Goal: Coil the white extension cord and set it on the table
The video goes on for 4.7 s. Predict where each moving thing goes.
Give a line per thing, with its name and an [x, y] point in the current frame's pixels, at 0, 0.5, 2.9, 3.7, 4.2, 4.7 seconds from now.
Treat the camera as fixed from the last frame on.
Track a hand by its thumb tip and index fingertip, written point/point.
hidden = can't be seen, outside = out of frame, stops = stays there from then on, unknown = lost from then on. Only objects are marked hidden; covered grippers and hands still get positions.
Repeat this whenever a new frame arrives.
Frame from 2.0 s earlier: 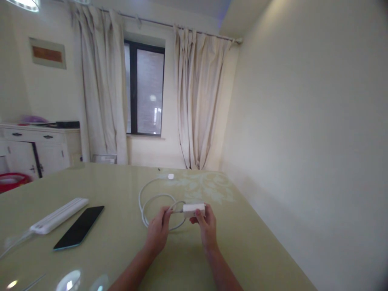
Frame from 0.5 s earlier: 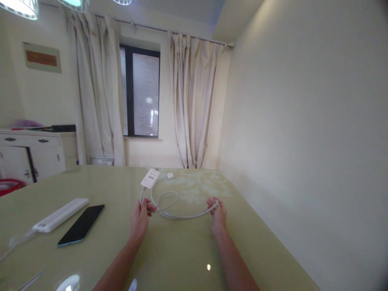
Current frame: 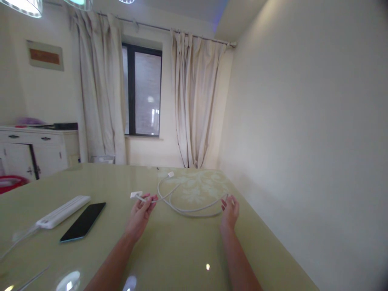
white extension cord with small socket block: [182, 212] [186, 208] [195, 170] [191, 195] [191, 206] [193, 218]
left hand: [151, 198]/[148, 197] [171, 213]/[169, 212] [136, 115]/[142, 119] [172, 172]/[175, 177] [155, 180]/[159, 184] [145, 193]/[152, 191]
right hand: [229, 197]/[231, 196] [173, 223]/[172, 217] [269, 102]/[262, 107] [210, 167]/[209, 177] [206, 191]/[208, 197] [208, 245]/[201, 237]

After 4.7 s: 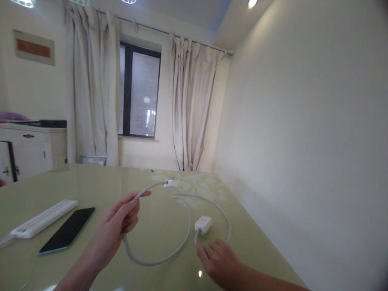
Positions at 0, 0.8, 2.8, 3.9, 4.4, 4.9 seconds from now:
white extension cord with small socket block: [190, 223] [199, 210] [186, 239] [187, 222] [189, 227] [188, 222]
left hand: [140, 197]/[148, 195] [176, 219]/[174, 232] [154, 202]/[158, 218] [176, 229]/[176, 246] [163, 222]/[167, 235] [157, 236]/[165, 248]
right hand: [204, 251]/[197, 243] [208, 170]/[203, 174] unknown

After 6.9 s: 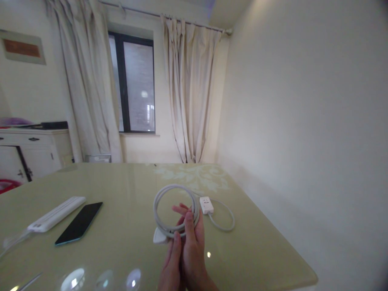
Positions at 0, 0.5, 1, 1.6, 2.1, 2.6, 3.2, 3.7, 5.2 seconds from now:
white extension cord with small socket block: [194, 209] [176, 224] [179, 211] [181, 210] [184, 206] [186, 220] [180, 223] [175, 219] [188, 230]
left hand: [176, 231]/[185, 227] [151, 230]/[156, 242] [148, 228]/[152, 242] [152, 225]/[149, 243] [146, 229]/[158, 241] [157, 211]/[157, 226] [147, 219]/[156, 215] [151, 221]/[156, 212] [172, 202]/[179, 212]
right hand: [189, 213]/[180, 210] [172, 230]/[168, 227] [186, 205]/[181, 211] [186, 203]/[185, 204] [191, 198]/[187, 205] [176, 204]/[177, 200] [189, 198]/[186, 200] [194, 200]/[186, 201] [186, 164]/[181, 175]

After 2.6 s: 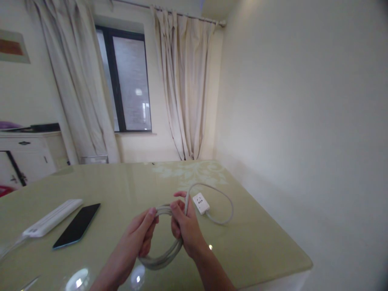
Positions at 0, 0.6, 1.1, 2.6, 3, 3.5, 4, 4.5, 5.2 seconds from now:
white extension cord with small socket block: [184, 217] [178, 220] [174, 216] [186, 226] [178, 233] [178, 206] [171, 205] [149, 192] [175, 191]
left hand: [155, 210]/[156, 224] [145, 219]/[155, 213] [149, 220]/[155, 211] [170, 200]/[177, 209] [168, 185]/[182, 202] [176, 183]/[176, 193] [166, 187]/[167, 187] [129, 174]/[130, 163] [172, 177]/[166, 186]
right hand: [174, 202]/[175, 197] [187, 195]/[184, 197] [192, 197]/[185, 199] [180, 161]/[176, 172] unknown

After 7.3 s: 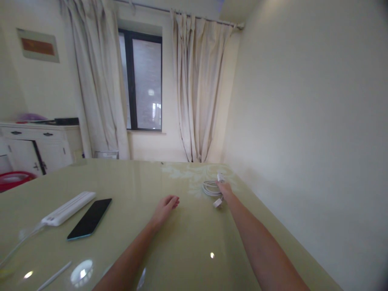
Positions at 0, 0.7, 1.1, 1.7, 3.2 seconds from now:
white extension cord with small socket block: hidden [216, 190] [216, 190] [215, 190] [204, 195]
left hand: [178, 196]/[179, 201] [180, 201]/[180, 206] [182, 205]/[179, 216] [184, 205]/[180, 217] [166, 169]/[165, 171]

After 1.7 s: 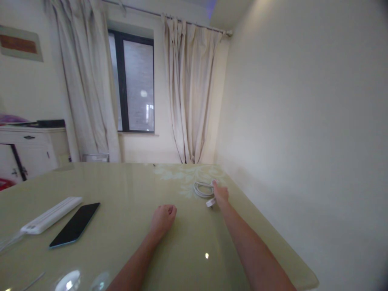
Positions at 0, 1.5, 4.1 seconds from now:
white extension cord with small socket block: [206, 190] [194, 195] [214, 191]
left hand: [175, 206]/[170, 218] [157, 171]/[156, 174] [141, 165]/[148, 166]
right hand: [215, 181]/[219, 187] [201, 186]/[203, 190] [279, 112]/[285, 112]

